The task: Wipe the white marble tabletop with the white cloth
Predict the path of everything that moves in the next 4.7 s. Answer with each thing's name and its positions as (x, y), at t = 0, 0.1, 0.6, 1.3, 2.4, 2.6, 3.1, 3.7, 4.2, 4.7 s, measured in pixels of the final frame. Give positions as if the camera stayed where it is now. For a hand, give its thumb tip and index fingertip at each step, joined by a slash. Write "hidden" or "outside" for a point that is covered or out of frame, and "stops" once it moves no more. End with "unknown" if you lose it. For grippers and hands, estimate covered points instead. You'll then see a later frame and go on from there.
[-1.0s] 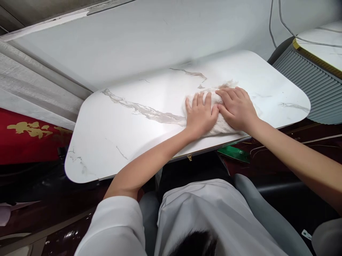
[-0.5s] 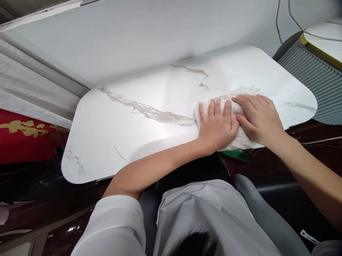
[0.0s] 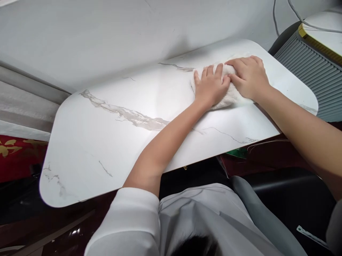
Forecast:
white cloth: (226, 85) (224, 76) (225, 58) (230, 53) (284, 119) (286, 116) (266, 71) (239, 51) (239, 55) (248, 107)
left hand: (225, 76)/(223, 65) (223, 68)/(221, 58) (223, 48)/(222, 41) (227, 44)/(225, 37) (287, 116)/(282, 99) (294, 113)/(292, 97) (267, 62)/(266, 53) (238, 39)/(237, 32) (238, 49)/(236, 41) (250, 104)/(247, 88)
right hand: (229, 76)/(224, 66) (227, 68)/(222, 60) (229, 44)/(224, 42) (234, 42)/(229, 36) (292, 115)/(285, 94) (297, 112)/(290, 91) (272, 58)/(271, 51) (241, 33)/(243, 32) (242, 47)/(243, 40) (250, 104)/(252, 86)

